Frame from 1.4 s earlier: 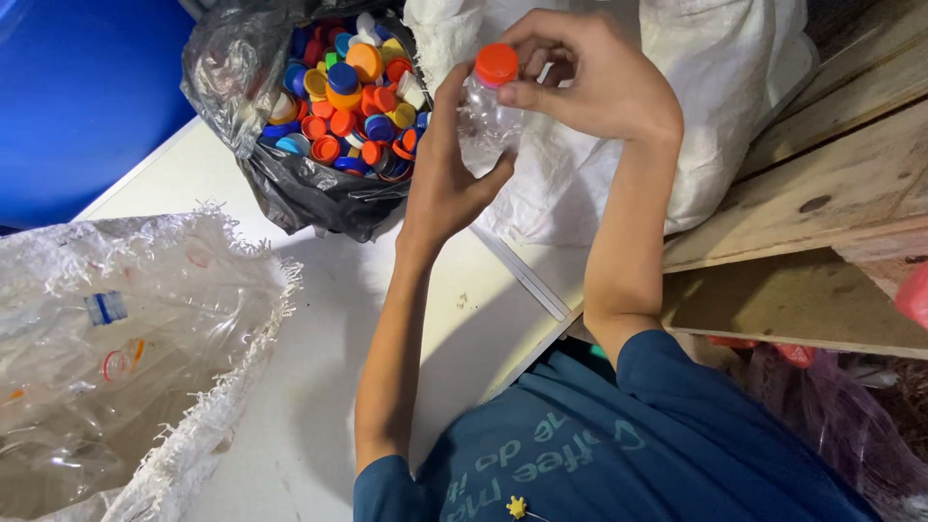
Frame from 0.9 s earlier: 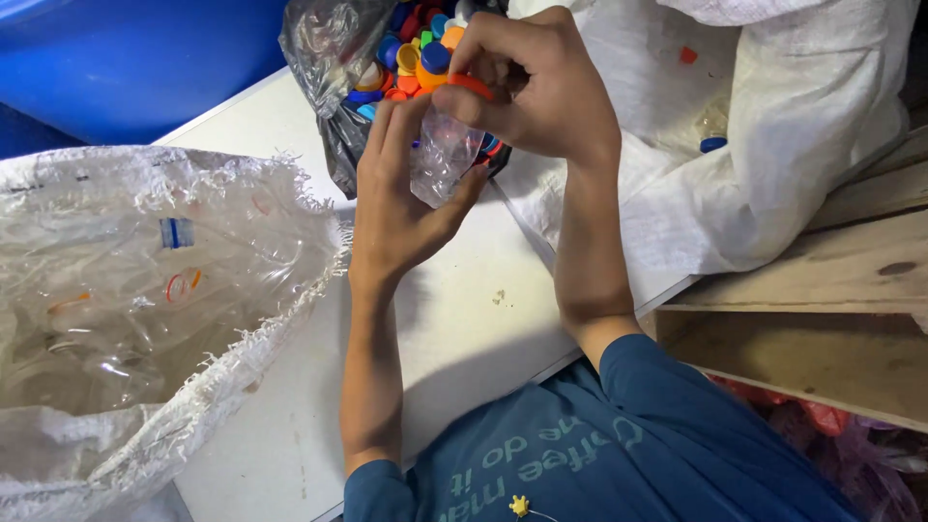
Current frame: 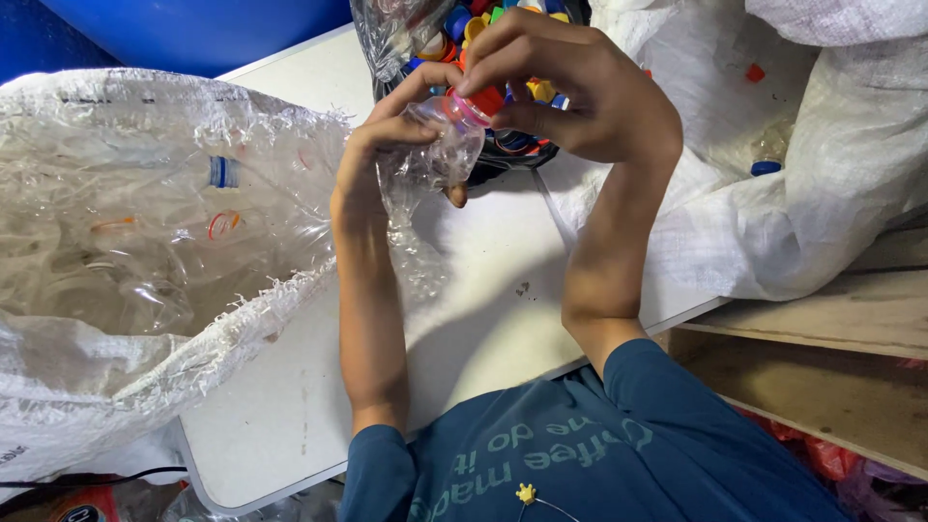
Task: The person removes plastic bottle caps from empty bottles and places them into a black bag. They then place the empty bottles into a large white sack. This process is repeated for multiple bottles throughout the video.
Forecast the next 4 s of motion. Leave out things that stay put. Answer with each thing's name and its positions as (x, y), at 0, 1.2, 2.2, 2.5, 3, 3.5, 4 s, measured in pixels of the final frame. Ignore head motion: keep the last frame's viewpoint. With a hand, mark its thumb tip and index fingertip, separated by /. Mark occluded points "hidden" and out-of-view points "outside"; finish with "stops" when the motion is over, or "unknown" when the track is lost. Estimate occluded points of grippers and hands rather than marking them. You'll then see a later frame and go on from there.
clear plastic bottle with pink neck ring: (423, 186) (453, 214) (490, 187) (464, 135) (469, 111) (467, 105) (469, 142)
left hand: (421, 136)/(460, 87) (458, 116)/(441, 58) (454, 199)/(442, 199) (437, 109)/(471, 116) (457, 143)/(495, 107) (474, 111)/(486, 107) (431, 151)/(495, 179)
right hand: (487, 139)/(472, 93) (461, 73)/(455, 43) (452, 58)/(447, 32) (491, 117)/(471, 56) (434, 54)/(453, 40) (435, 21)/(456, 21) (447, 57)/(460, 72)

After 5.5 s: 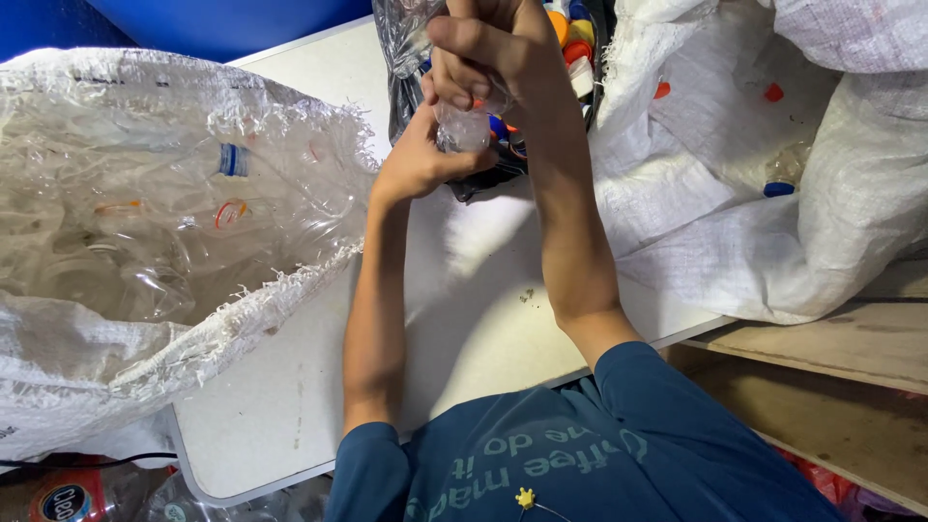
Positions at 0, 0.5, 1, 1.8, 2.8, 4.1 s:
clear plastic bottle with pink neck ring: (467, 116) (450, 102) (453, 123) (165, 193) stops
left hand: (489, 163)/(475, 103) (472, 110)/(443, 111) (430, 153)/(398, 130) (4, 264)/outside outside (10, 250)/outside
right hand: (444, 29)/(481, 65) (417, 4)/(446, 53) (380, 58)/(429, 95) (98, 286)/(30, 256) (92, 239)/(25, 214) (129, 238)/(85, 206)

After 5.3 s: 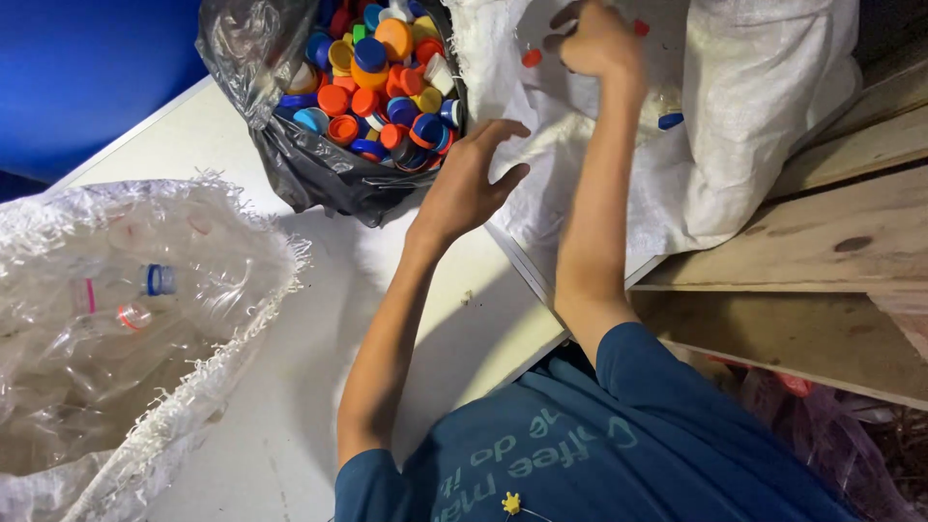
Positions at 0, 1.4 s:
left hand: (528, 177)/(528, 137) (433, 149)/(393, 103)
right hand: (550, 46)/(555, 25) (390, 52)/(435, 65)

